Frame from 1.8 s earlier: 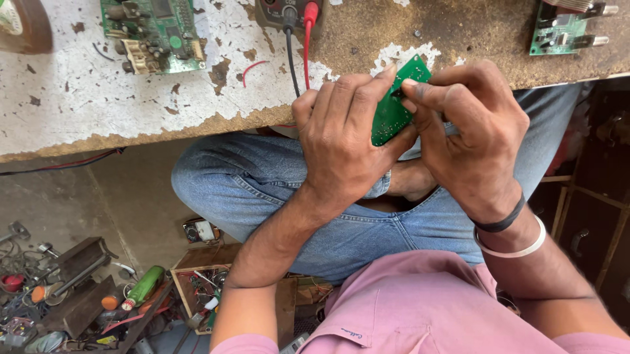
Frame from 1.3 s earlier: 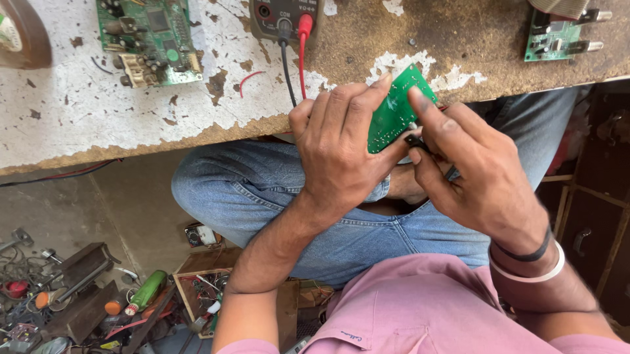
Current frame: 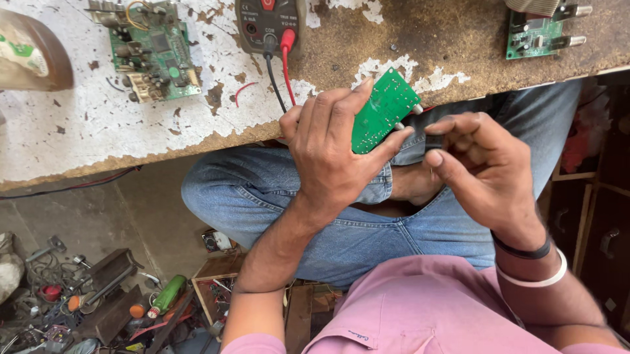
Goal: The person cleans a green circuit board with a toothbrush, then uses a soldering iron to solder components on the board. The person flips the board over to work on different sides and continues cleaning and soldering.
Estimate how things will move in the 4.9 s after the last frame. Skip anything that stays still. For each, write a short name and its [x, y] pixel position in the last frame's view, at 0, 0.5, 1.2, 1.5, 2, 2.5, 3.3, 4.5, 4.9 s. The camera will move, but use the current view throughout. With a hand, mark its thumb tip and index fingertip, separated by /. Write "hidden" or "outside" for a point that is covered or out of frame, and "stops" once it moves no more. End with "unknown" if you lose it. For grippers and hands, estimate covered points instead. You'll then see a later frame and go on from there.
green circuit board: [380, 110] [375, 110] [370, 111] [369, 111] [368, 111] [370, 109] [362, 102] [392, 96] [382, 90]
small black transistor: [434, 142] [402, 121] [373, 105] [378, 110] [375, 113] [374, 105] [373, 96] hidden hidden
left hand: [409, 132]/[366, 85] [406, 133]/[361, 81] [395, 127]/[359, 82] [391, 127]/[357, 80] [394, 125]/[355, 82] [396, 126]/[356, 84] [395, 131]/[325, 81] [424, 121]/[387, 58] [410, 113]/[371, 57]
right hand: [427, 157]/[431, 128] [396, 119]/[405, 106] [378, 104]/[384, 109] [389, 113]/[390, 119] [387, 112]/[388, 118] [380, 105]/[389, 115] [378, 99]/[383, 96] [408, 113]/[404, 85] [393, 87]/[394, 83]

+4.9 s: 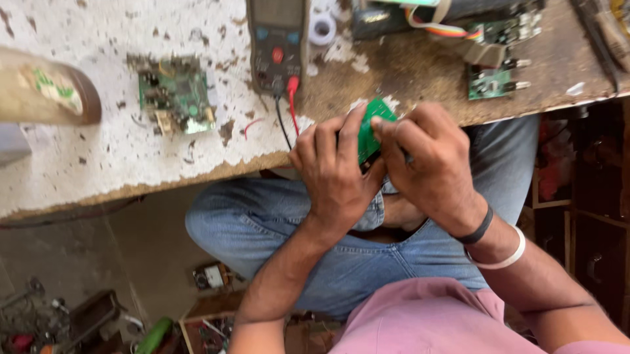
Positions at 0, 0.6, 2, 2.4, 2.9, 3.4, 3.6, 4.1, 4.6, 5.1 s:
small black transistor: hidden hidden [427, 135] [442, 137] [386, 145] [375, 125] [369, 127] [376, 131] stops
right hand: [379, 127]/[380, 124] [372, 123]/[374, 121] [447, 136]/[434, 133] [469, 136]/[441, 135] [389, 150]/[401, 133] [369, 133]/[374, 113] [365, 131]/[372, 117] [368, 133]/[375, 119] [371, 132]/[378, 122] [365, 132]/[376, 123]

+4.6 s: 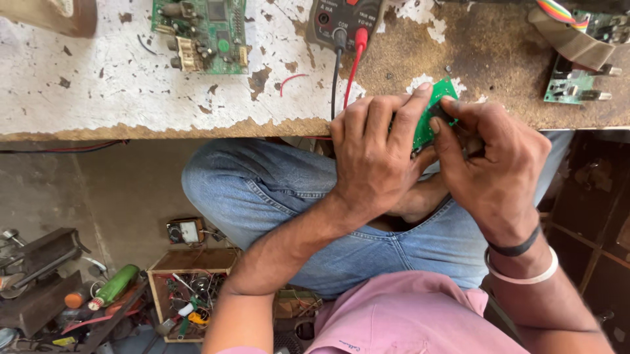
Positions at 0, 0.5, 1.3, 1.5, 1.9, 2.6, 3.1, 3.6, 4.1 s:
green circuit board: [429, 116] [430, 115] [428, 116] [430, 119] [428, 113] [428, 114] [434, 113] [445, 139] [467, 118]
small black transistor: [441, 112] [439, 114] [439, 110] [441, 117] [440, 100] [437, 106] [442, 107] [521, 112] [569, 122]
left hand: [448, 136]/[425, 80] [446, 131]/[425, 80] [453, 141]/[422, 85] [452, 140]/[426, 85] [452, 141]/[427, 87] [449, 134]/[430, 86] [453, 142]/[433, 84] [468, 160]/[442, 112] [487, 142]/[468, 107]
right hand: [434, 115]/[449, 104] [428, 113]/[447, 104] [430, 114]/[448, 103] [431, 114]/[449, 103] [432, 116]/[450, 108] [432, 121]/[449, 113] [430, 124]/[445, 107] [503, 113]/[528, 90] [547, 121]/[577, 102]

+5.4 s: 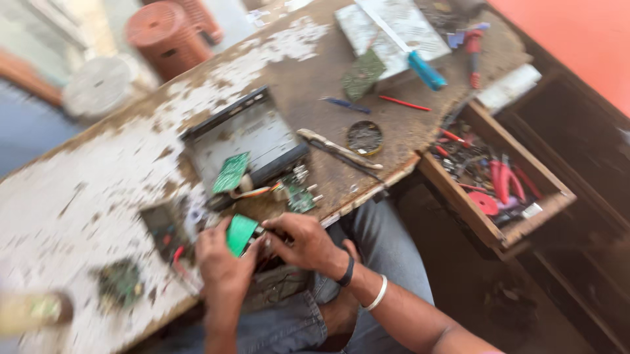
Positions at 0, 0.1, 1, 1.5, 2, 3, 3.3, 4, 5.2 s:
green circuit board: [240, 234] [239, 235] [222, 248] [230, 257] [230, 258] [229, 262] [228, 262] [231, 264] [234, 253]
small black transistor: [274, 232] [274, 234] [267, 234] [263, 243] [250, 250] [250, 255] [244, 258] [248, 260] [292, 241]
left hand: [259, 240]/[225, 217] [259, 244]/[231, 219] [242, 260]/[218, 228] [246, 271]/[224, 230] [247, 274]/[220, 242] [247, 280]/[220, 246] [247, 277]/[219, 245] [248, 279]/[219, 247] [257, 270]/[226, 241]
right hand: [268, 237]/[268, 225] [269, 238]/[270, 226] [259, 235]/[253, 224] [249, 244]/[246, 233] [239, 251]/[232, 241] [239, 256]/[231, 248] [233, 258]/[228, 250] [235, 261]/[230, 253] [290, 229]/[276, 247]

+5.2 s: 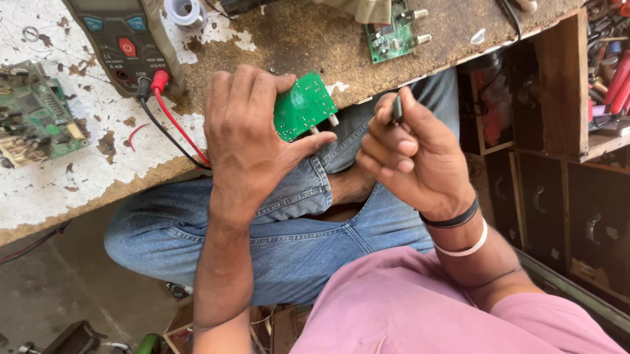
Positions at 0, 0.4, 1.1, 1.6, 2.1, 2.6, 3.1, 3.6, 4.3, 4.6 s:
green circuit board: [299, 107] [293, 112] [284, 118] [293, 116] [301, 119] [295, 115] [290, 113] [290, 111] [288, 100] [290, 104]
small black transistor: [397, 109] [338, 124] [346, 140] [353, 56] [355, 50] stops
worn beige toothbrush: [526, 4] [526, 4] [526, 4] [526, 4] outside [390, 119] [342, 129] [351, 119] [365, 140] [342, 130]
left hand: [331, 140]/[290, 85] [331, 143]/[278, 89] [292, 98]/[264, 102] [287, 92]/[274, 99] [309, 101]/[280, 89] [323, 148]/[285, 75] [320, 140]/[279, 75] [319, 137]/[279, 74] [324, 132]/[312, 62] [326, 130]/[310, 65]
right hand: [414, 94]/[394, 126] [339, 133]/[344, 116] [338, 146]/[346, 131] [368, 80]/[373, 48] outside [380, 131]/[394, 88] [344, 142]/[295, 105] [344, 141]/[299, 110] [383, 131]/[362, 76] [350, 133]/[316, 96]

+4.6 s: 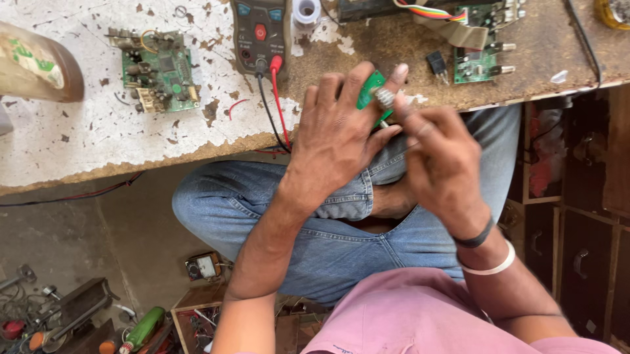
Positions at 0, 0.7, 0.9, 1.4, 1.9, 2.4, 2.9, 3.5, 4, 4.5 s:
green circuit board: [372, 100] [375, 105] [374, 105] [374, 107] [368, 109] [375, 106] [375, 106] [364, 98] [361, 91] [362, 97]
worn beige toothbrush: [417, 128] [448, 136] [430, 147] [453, 128] [412, 122] [473, 175] [475, 175] [470, 169] [466, 168] [469, 163]
left hand: [398, 129]/[400, 68] [408, 133]/[390, 55] [402, 141]/[388, 57] [387, 140]/[373, 62] [380, 134]/[367, 70] [389, 135]/[375, 62] [397, 134]/[374, 54] [388, 126]/[361, 50] [382, 121]/[357, 51] [385, 121]/[356, 55]
right hand: [421, 134]/[402, 94] [465, 144]/[445, 87] [449, 148]/[427, 98] [440, 129]/[444, 108] [414, 124]/[386, 111] [462, 175]/[457, 157] [478, 176]/[470, 158] [468, 168]/[466, 160] [464, 167]/[464, 160] [468, 163]/[466, 158]

